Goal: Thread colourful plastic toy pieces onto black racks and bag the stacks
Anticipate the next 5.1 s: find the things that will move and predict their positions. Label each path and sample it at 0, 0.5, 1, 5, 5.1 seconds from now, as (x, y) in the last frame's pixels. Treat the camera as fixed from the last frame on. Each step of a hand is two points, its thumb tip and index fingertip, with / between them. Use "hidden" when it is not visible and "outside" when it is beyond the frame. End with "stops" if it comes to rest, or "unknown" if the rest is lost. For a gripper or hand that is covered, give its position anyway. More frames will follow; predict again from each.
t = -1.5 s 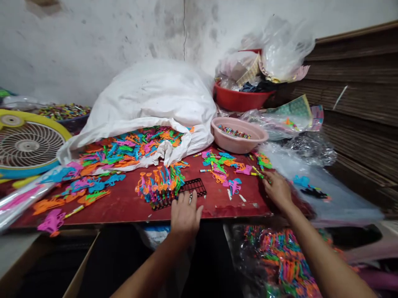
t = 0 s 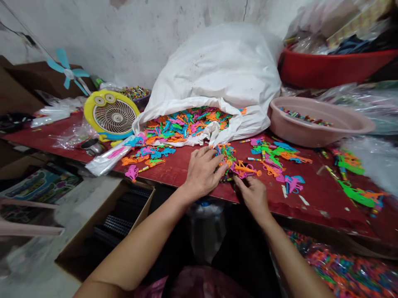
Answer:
black rack with stacked colourful toys: (224, 161) (221, 159) (223, 160) (212, 159) (211, 160)
pink and orange toy pieces: (244, 171) (238, 168) (237, 168) hidden hidden
left hand: (228, 166)/(226, 158) (228, 165)/(226, 159) (228, 165)/(226, 159) (210, 163)/(211, 153) (211, 163)/(211, 153)
right hand: (236, 177)/(236, 183) (232, 177)/(231, 182) (230, 177)/(229, 178) unknown

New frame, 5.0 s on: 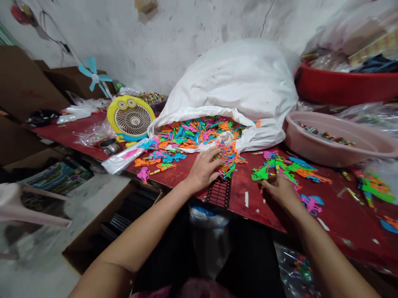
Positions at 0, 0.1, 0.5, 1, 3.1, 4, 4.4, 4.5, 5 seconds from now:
black rack with stacked colourful toys: (225, 170) (224, 170) (222, 170) (223, 169) (221, 163) stops
green plastic toy gun: hidden (260, 173) (229, 171) (230, 169) hidden hidden hidden hidden hidden
green plastic toy gun: hidden hidden (258, 172) (258, 172) (264, 177) (237, 171) (235, 170) (234, 169) (231, 170)
left hand: (222, 173)/(225, 163) (224, 174)/(225, 163) (224, 175)/(224, 162) (225, 172)/(224, 161) (223, 169)/(217, 160) (223, 168)/(218, 154) stops

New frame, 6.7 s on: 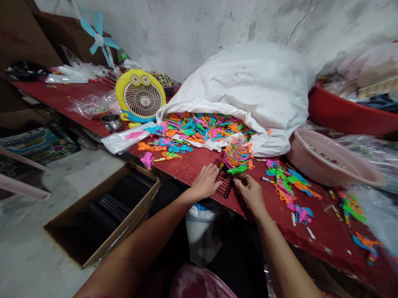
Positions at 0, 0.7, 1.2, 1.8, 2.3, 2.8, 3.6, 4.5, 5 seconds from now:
black rack with stacked colourful toys: (234, 164) (236, 171) (243, 174) (238, 181) (240, 175) (231, 170) (227, 174) (236, 175) (233, 177)
green plastic toy gun: (238, 171) (251, 176) (253, 174) (264, 178) (276, 181) (265, 179) (248, 177) (238, 175) (235, 177)
left hand: (222, 183)/(220, 170) (236, 209)/(231, 187) (244, 172)/(245, 162) (257, 167)/(261, 167) (252, 160)/(251, 159) (242, 159)/(238, 149) (234, 155)/(229, 153) (256, 164)/(254, 158) (250, 171)/(247, 169)
right hand: (236, 179)/(236, 178) (243, 180)/(243, 180) (242, 180)/(241, 179) (253, 176)/(250, 180) (266, 189)/(268, 193) unknown

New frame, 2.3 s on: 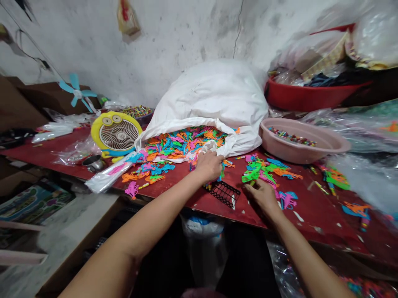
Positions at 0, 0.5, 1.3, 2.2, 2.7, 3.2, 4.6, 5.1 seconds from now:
black rack with stacked colourful toys: (216, 180) (206, 177) (205, 182) (207, 181) (207, 183) (209, 178) (221, 183) (215, 185)
green plastic toy gun: (251, 175) (241, 176) (224, 179) (218, 179) (216, 182) hidden hidden hidden
left hand: (221, 163)/(222, 161) (211, 164)/(208, 156) (204, 163)/(202, 162) (220, 166)/(220, 161) (220, 173)/(220, 172) (205, 164)/(204, 157) (212, 177)/(229, 166) (222, 176)/(223, 162)

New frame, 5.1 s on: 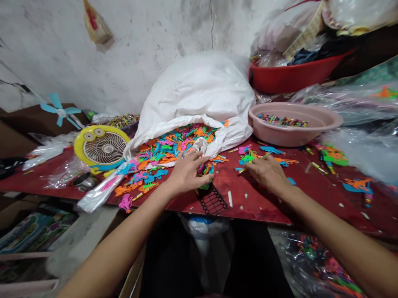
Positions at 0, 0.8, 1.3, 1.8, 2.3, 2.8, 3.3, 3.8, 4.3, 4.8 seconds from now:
black rack with stacked colourful toys: (206, 185) (190, 178) (187, 169) (189, 171) (189, 172) (190, 170) (190, 172) (184, 166) (188, 165) (188, 167)
green and orange toy pieces: hidden (240, 173) (222, 173) (207, 175) (221, 164) (221, 161) (222, 164) (220, 164) (218, 165) (223, 167)
left hand: (212, 175)/(211, 160) (191, 171)/(201, 166) (189, 181)/(183, 178) (195, 162)/(197, 163) (202, 153)/(195, 154) (200, 153)/(198, 152) (199, 152)/(200, 153) (173, 153)/(177, 152) (179, 191)/(180, 185) (179, 192)/(180, 185)
right hand: (249, 168)/(247, 171) (251, 182)/(251, 183) (219, 184)/(219, 181) (208, 186)/(206, 185) (222, 175)/(223, 177) (216, 171)/(211, 165) (208, 170)/(206, 169) (224, 172)/(227, 171) (225, 172)/(226, 168) (234, 171)/(233, 172)

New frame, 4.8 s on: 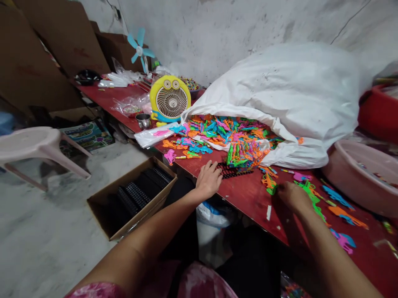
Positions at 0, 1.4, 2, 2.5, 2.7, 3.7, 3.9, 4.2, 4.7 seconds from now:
green and orange toy pieces: (269, 180) (253, 173) (251, 175) (250, 174) (249, 175) (241, 170) (241, 171) (241, 171) hidden
left hand: (221, 176)/(222, 171) (229, 186)/(226, 178) (229, 186)/(226, 178) (229, 187)/(226, 178) (229, 186)/(226, 178) (235, 186)/(234, 180) (236, 187)/(234, 182) (236, 192)/(236, 183) (253, 169)/(245, 168)
right hand: (282, 191)/(278, 190) (243, 178)/(243, 184) (243, 178)/(244, 186) (242, 178)/(244, 187) (244, 178)/(247, 191) (241, 176)/(243, 179) (242, 177)/(244, 180) (242, 176)/(243, 179) (244, 185)/(244, 183)

